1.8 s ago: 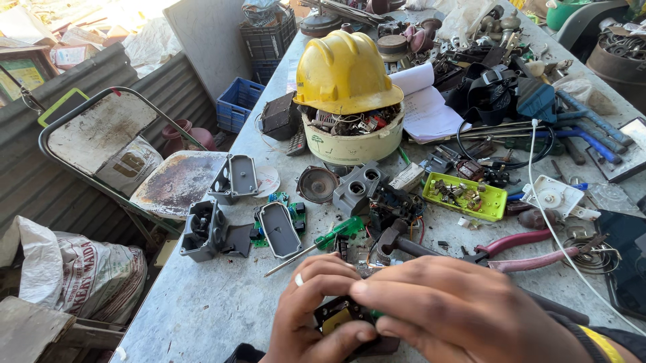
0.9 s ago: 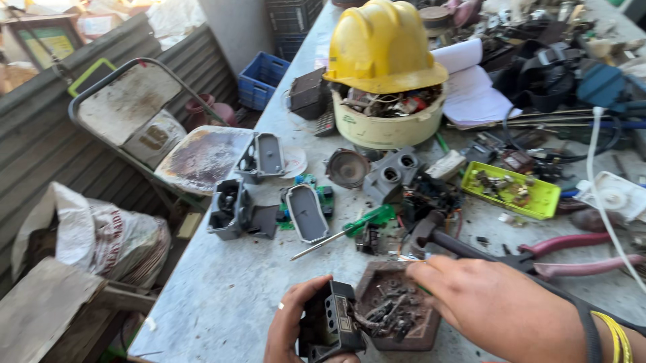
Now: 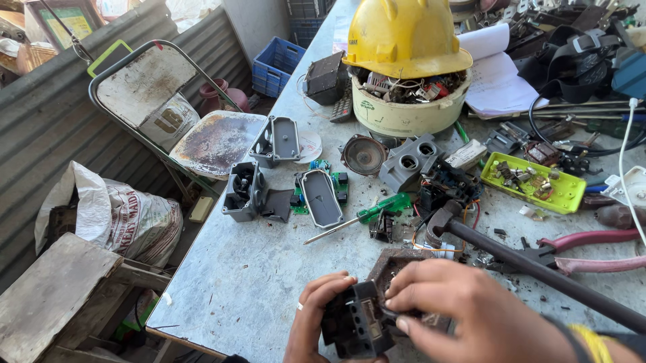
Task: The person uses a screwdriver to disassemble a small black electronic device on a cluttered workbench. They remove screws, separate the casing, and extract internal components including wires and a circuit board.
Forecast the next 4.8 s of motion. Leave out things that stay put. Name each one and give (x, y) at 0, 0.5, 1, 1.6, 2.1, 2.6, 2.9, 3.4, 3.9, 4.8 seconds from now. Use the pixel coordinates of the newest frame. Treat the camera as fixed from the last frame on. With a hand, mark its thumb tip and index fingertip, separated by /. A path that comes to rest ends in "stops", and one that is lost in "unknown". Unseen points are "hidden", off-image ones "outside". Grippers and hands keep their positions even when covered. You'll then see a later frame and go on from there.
black plastic device housing: (357, 320) (371, 321) (368, 317) (356, 297) (380, 266) (351, 256) (361, 256) (324, 241) (276, 266) (297, 272)
left hand: (386, 357)/(347, 282) (383, 350)/(365, 303) (382, 349)/(352, 277) (380, 339)/(342, 266) (342, 244)/(408, 247) (378, 290)/(335, 214) (377, 291)/(336, 224) (352, 264)/(303, 215) (250, 257)/(282, 245) (256, 264)/(297, 247)
right hand: (405, 331)/(396, 310) (410, 287)/(404, 279) (402, 308)/(396, 287) (411, 297)/(403, 259) (462, 268)/(458, 204) (436, 279)/(426, 215) (420, 279)/(408, 228) (411, 300)/(393, 254) (421, 267)/(410, 253) (371, 265)/(360, 243)

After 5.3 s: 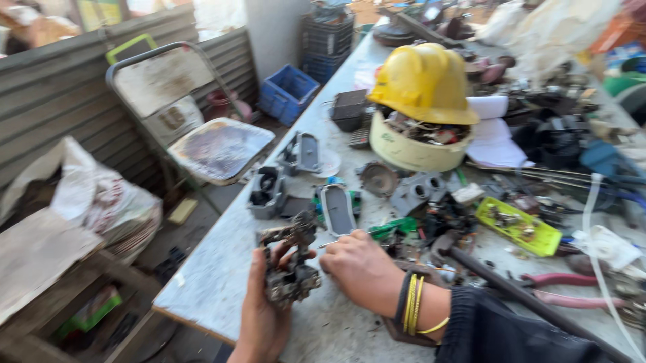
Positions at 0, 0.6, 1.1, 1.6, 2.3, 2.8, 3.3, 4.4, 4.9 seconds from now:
black plastic device housing: (289, 262) (275, 269) (274, 267) (276, 268) (313, 264) (335, 270) (342, 282) (351, 305) (358, 305)
left hand: (253, 253)/(294, 239) (241, 256)/(282, 246) (248, 249)/(282, 248) (246, 255)/(281, 246) (280, 256)/(309, 247) (326, 277)/(329, 243) (335, 289)/(342, 253) (343, 288)/(366, 272) (355, 303)/(360, 265)
right hand: (330, 272)/(329, 272) (585, 142)/(590, 136) outside outside (561, 184)/(564, 177) (354, 336)/(354, 296) (386, 289)/(382, 244) (389, 289)/(383, 269) (385, 307)/(369, 286)

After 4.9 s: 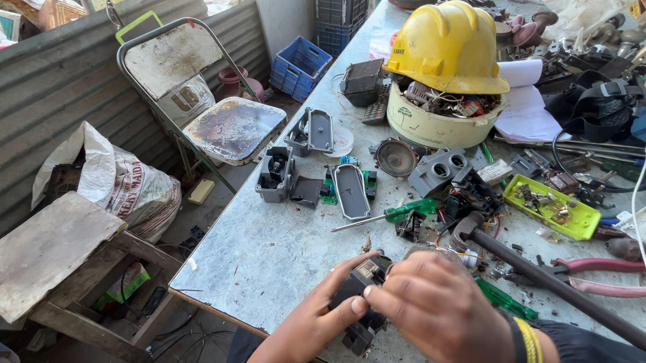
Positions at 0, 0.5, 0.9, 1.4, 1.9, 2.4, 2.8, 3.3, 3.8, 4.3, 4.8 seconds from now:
black plastic device housing: (363, 302) (354, 295) (352, 288) (362, 271) (421, 270) (415, 277) (415, 278) (407, 281) (397, 269) (384, 270) (376, 266)
rusty hammer with dark handle: (533, 275) (533, 275) (523, 265) (512, 253) (581, 221) (496, 303) (492, 311) (550, 309) (542, 291) (499, 301) (513, 266)
left hand: (360, 299)/(367, 257) (331, 270)/(365, 271) (327, 264)/(352, 257) (375, 303)/(360, 250) (428, 314)/(404, 236) (424, 322)/(402, 244) (422, 322)/(401, 244) (425, 325)/(396, 243) (407, 291)/(378, 229) (367, 252)/(375, 231) (350, 245)/(373, 230)
right hand: (392, 306)/(374, 285) (393, 296)/(380, 269) (423, 274)/(420, 241) (509, 270)/(515, 244) (577, 266)/(569, 224) (551, 342)/(537, 296) (539, 355)/(518, 301) (549, 350)/(540, 315) (549, 337)/(547, 290) (519, 338)/(513, 290) (534, 306)/(528, 257)

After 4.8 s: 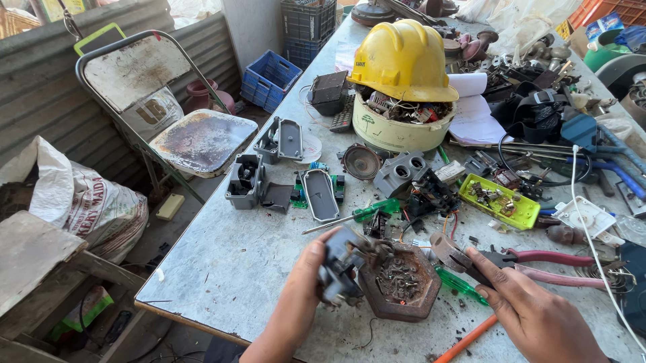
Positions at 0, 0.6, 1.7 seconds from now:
black plastic device housing: (343, 266) (371, 278) (374, 287)
rusty hammer with dark handle: (466, 264) (488, 304) (464, 313)
left hand: (318, 246)/(341, 233) (383, 314)/(358, 242) (387, 326)/(366, 254)
right hand: (485, 300)/(479, 256) (495, 322)/(496, 282) (483, 347)/(473, 308)

